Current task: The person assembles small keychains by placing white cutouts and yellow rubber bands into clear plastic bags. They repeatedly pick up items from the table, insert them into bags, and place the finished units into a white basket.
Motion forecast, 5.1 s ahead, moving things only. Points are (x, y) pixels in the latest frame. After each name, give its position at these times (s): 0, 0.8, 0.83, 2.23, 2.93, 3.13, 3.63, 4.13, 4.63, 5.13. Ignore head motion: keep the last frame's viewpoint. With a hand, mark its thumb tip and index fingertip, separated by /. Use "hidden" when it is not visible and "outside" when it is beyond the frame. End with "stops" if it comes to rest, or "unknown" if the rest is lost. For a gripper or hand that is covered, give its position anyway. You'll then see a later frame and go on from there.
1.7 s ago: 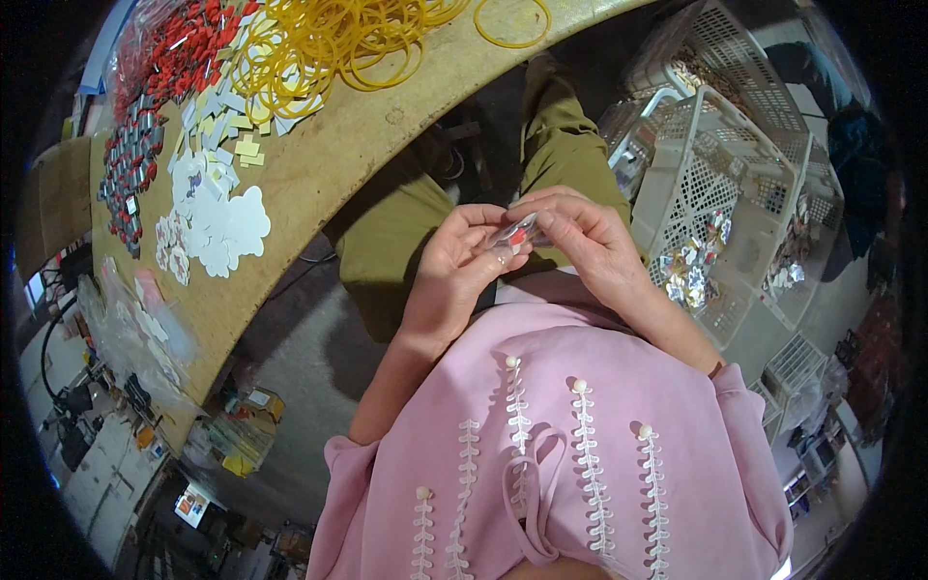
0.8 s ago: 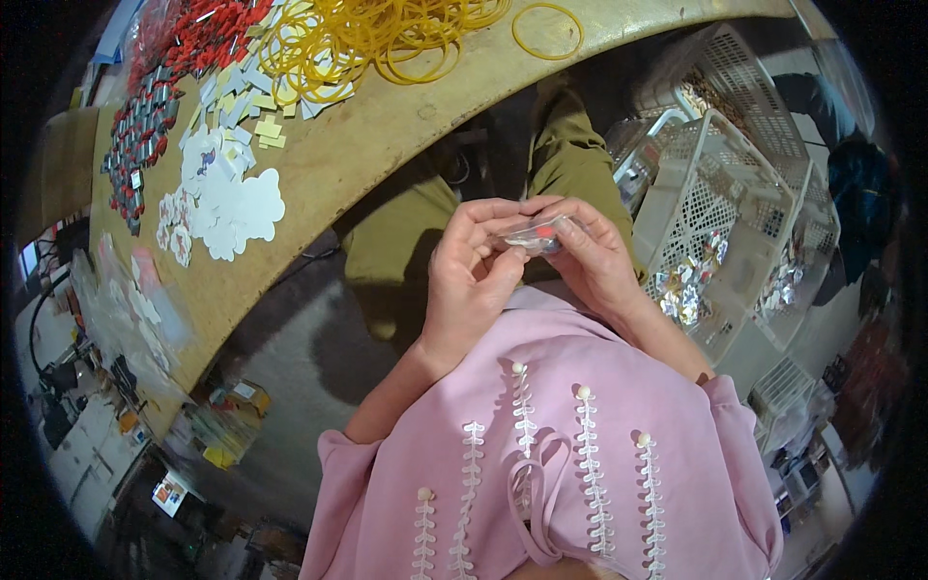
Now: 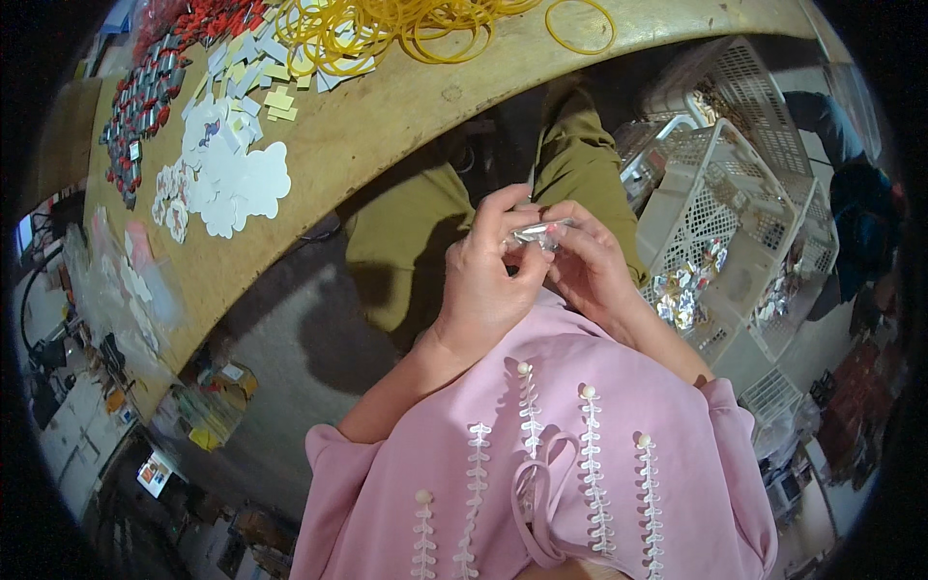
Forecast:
clear plastic bag of keychain parts: (536, 235) (543, 243) (543, 242) (548, 241) (524, 219) (675, 205) hidden hidden hidden hidden
white perforated plastic basket: (718, 246) (718, 246) (718, 246) (718, 246) (718, 246) (718, 246) (718, 246) (718, 246) (704, 249) (695, 250)
bunch of filled plastic bags: (684, 290) (684, 290) (684, 290) (684, 290) (684, 290) (684, 290) (683, 287) (672, 263) (718, 219) (718, 219)
left hand: (537, 244)/(521, 193) (539, 255)/(531, 195) (540, 256)/(533, 195) (535, 272)/(532, 228) (512, 223)/(509, 198) (526, 204)/(528, 179) (542, 233)/(550, 224) (553, 255)/(559, 243) (540, 251)/(549, 237) (541, 253)/(547, 242)
right hand: (557, 225)/(547, 217) (551, 241)/(528, 189) (551, 242)/(527, 188) (564, 241)/(523, 188) (548, 229)/(533, 211) (692, 226)/(683, 214) (677, 300)/(690, 305) (668, 260)/(678, 270) (692, 291)/(695, 290) (702, 320)/(693, 312)

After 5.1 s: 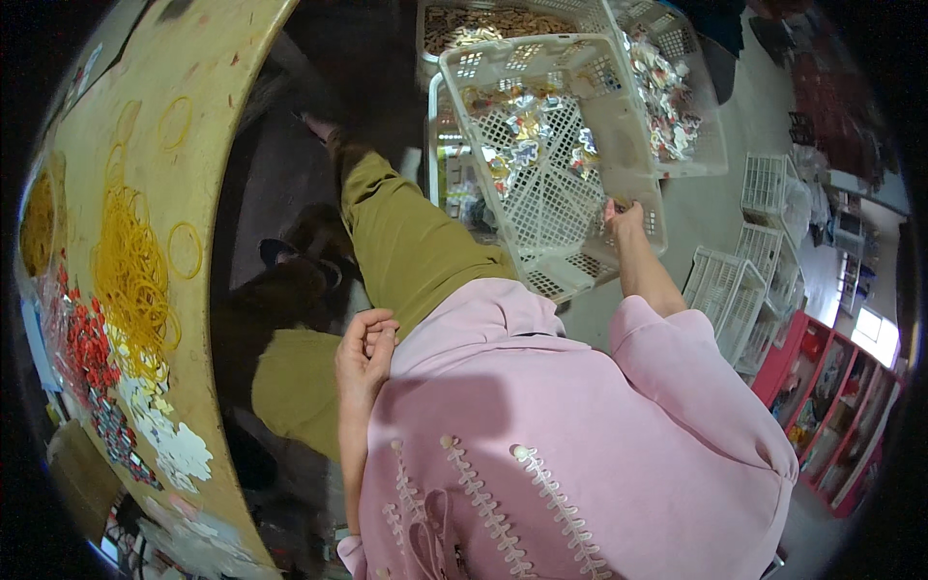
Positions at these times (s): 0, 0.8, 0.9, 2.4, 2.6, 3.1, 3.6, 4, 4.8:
clear plastic bag of keychain parts: hidden hidden hidden (426, 156) (358, 288) (349, 341) (355, 346) (373, 328) (353, 331)
white perforated plastic basket: (554, 165) (538, 155) stops
left hand: (390, 329)/(389, 315) (394, 324)/(393, 311) (393, 327)/(391, 312) (381, 300)/(374, 273) (330, 293)/(336, 265) (357, 369)/(344, 375) (344, 358)/(339, 377) (329, 340)/(330, 333) (333, 338)/(325, 334)
right hand: (635, 199)/(622, 199) (566, 111)/(563, 105) (511, 119)/(498, 98) (477, 138)/(475, 141) (388, 239)/(387, 244) (358, 289)/(378, 314) (386, 342)/(390, 346) (372, 330)/(385, 334) (364, 342)/(377, 351)

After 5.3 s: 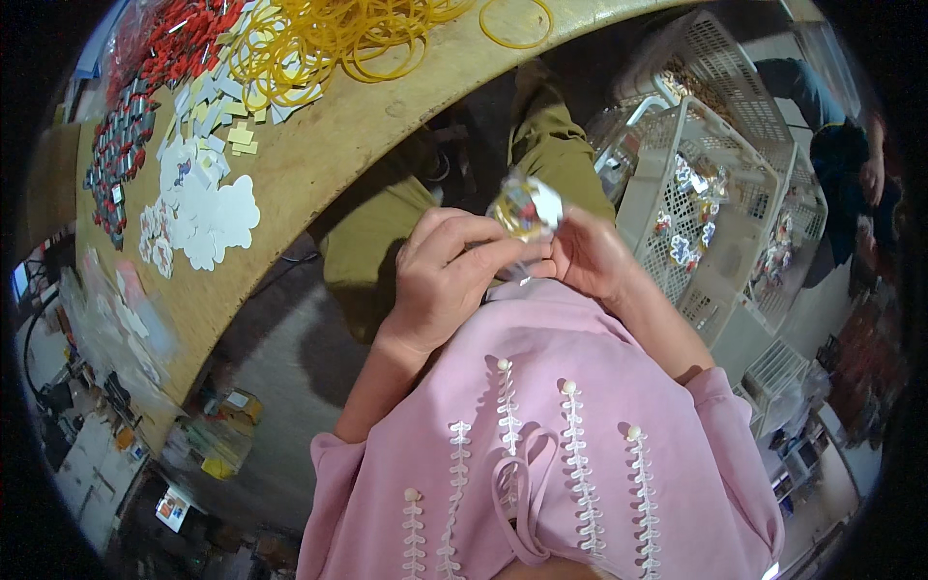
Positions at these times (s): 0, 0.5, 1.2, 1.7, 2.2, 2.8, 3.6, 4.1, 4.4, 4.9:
clear plastic bag of keychain parts: (526, 215) (507, 229) (504, 236) (509, 239) (505, 235) (506, 240) (510, 231) (514, 225) (515, 220) (499, 238)
yellow rubber band: hidden hidden hidden hidden (509, 232) (509, 246) (469, 229) hidden hidden hidden
left hand: (501, 256)/(517, 247) (486, 254)/(476, 238) (483, 239)/(475, 228) (477, 241)/(476, 235) (480, 259)/(474, 245) (483, 276)/(486, 258) (423, 232)/(434, 235) (259, 123)/(238, 109) (387, 206)/(392, 192) (466, 251)/(464, 232)
right hand: (553, 195)/(515, 218) (544, 213)/(517, 207) (513, 243)/(494, 211) (511, 254)/(495, 216) (522, 245)/(508, 212) (537, 231)/(500, 207) (534, 214)/(503, 202) (540, 211)/(514, 202) (543, 208)/(514, 193) (510, 238)/(489, 212)

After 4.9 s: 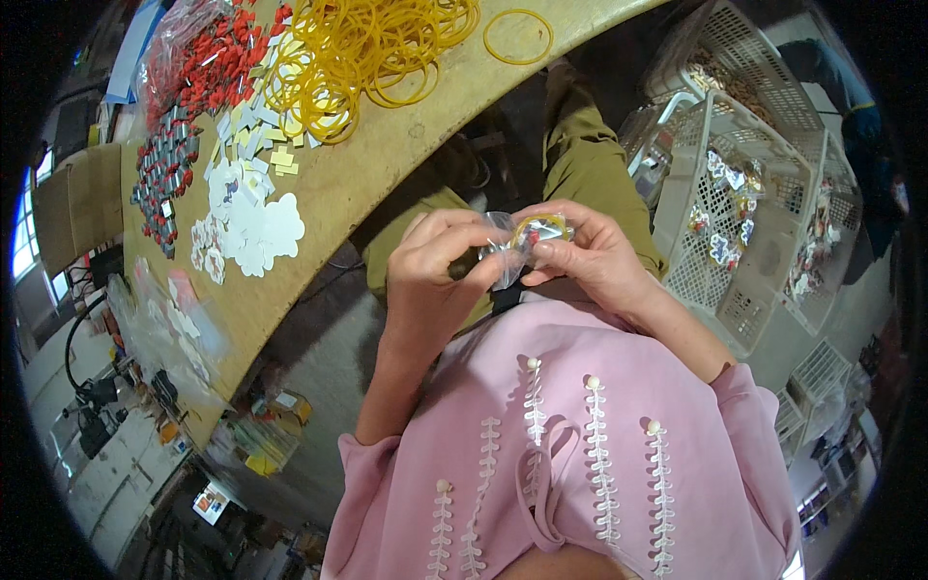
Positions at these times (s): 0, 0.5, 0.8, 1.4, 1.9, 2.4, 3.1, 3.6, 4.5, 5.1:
clear plastic bag of keychain parts: (526, 244) (527, 242) (521, 239) (530, 248) (518, 217) (520, 222) (524, 221) (524, 229) (525, 241) (525, 247)
yellow rubber band: hidden hidden (533, 223) (524, 252) (327, 201) hidden hidden hidden hidden hidden
left hand: (496, 257)/(493, 239) (492, 246)/(493, 234) (489, 243)/(489, 233) (499, 256)/(496, 250) (288, 177)/(287, 172) (489, 251)/(467, 218) (498, 253)/(473, 219) (520, 268)/(511, 240) (528, 267)/(530, 264) (490, 260)/(514, 261)
right hand: (537, 243)/(518, 220) (530, 247)/(510, 220) (534, 241)/(515, 217) (563, 208)/(517, 207) (584, 177)/(517, 190) (610, 170)/(515, 191) (577, 211)/(529, 195) (576, 212)/(523, 196) (567, 198)/(517, 196) (551, 256)/(516, 202)

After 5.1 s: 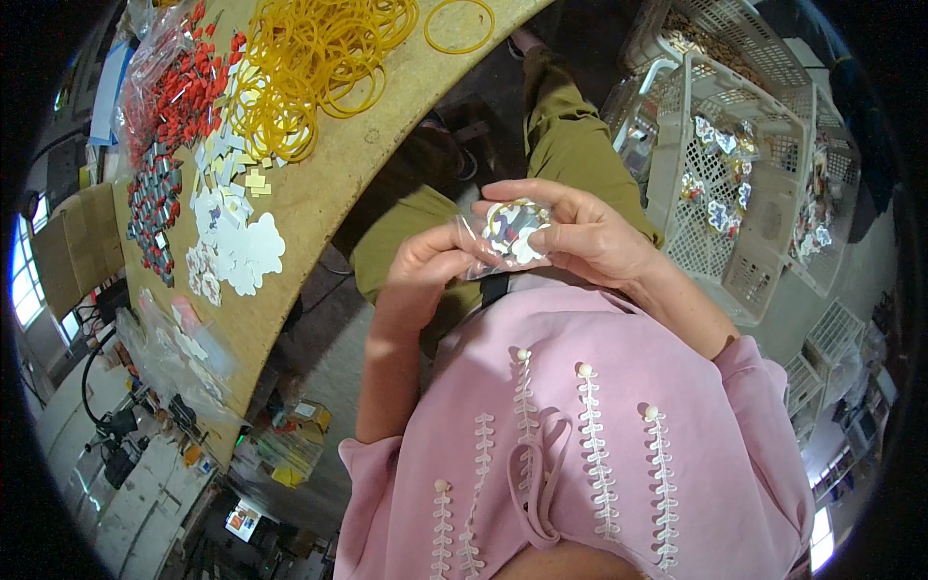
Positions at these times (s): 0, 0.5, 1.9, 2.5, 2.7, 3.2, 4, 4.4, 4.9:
clear plastic bag of keychain parts: (505, 236) (503, 237) (506, 227) (508, 239) (508, 243) (509, 231) (533, 252) (517, 251) (515, 247)
left hand: (471, 253)/(496, 251) (463, 250)/(485, 254) (473, 240)/(466, 233) (462, 260)/(465, 256) (461, 269)/(469, 266) (471, 268)/(462, 232) (514, 309)/(517, 308) (494, 267)/(497, 258) (509, 280)/(502, 272)
right hand: (530, 243)/(490, 191) (529, 246)/(491, 193) (542, 184)/(498, 189) (539, 190)/(497, 200) (539, 193)/(497, 204) (544, 176)/(499, 179) (560, 165)/(500, 172) (570, 205)/(554, 185) (554, 268)/(532, 252)

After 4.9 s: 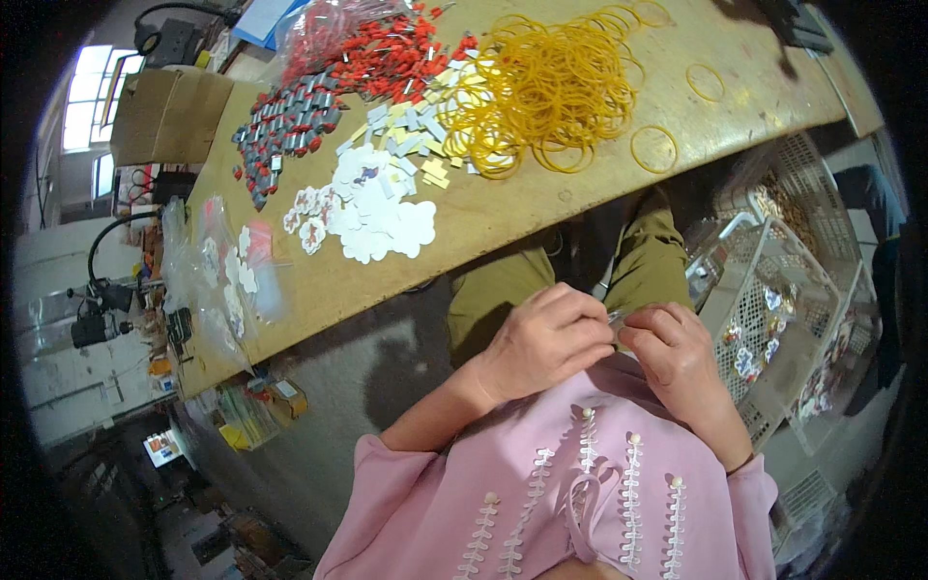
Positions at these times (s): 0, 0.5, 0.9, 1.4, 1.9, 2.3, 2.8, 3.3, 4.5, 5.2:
clear plastic bag of keychain parts: (616, 323) (605, 311) (598, 308) (577, 296) (582, 310) (597, 318) (569, 322) (610, 290) (614, 283) (610, 328)
small adhesive pad: (434, 170) (443, 174) (419, 151) (590, 321) hidden hidden hidden hidden hidden hidden
left hand: (601, 347)/(600, 338) (438, 182)/(437, 167) (414, 154)/(412, 152) (563, 332)/(569, 313) (571, 333)/(570, 289) (564, 321)/(566, 317) (588, 310)/(580, 311) (609, 329)/(615, 296) (594, 315)/(591, 311) (578, 313)/(587, 305)
right hand: (635, 350)/(628, 332) (636, 342)/(631, 321) (632, 330)/(628, 319) (604, 347)/(602, 323) (605, 347)/(603, 320) (619, 316)/(617, 301) (609, 313)/(605, 310) (647, 257)/(641, 260) (642, 260)/(634, 262) (646, 281)/(604, 288)

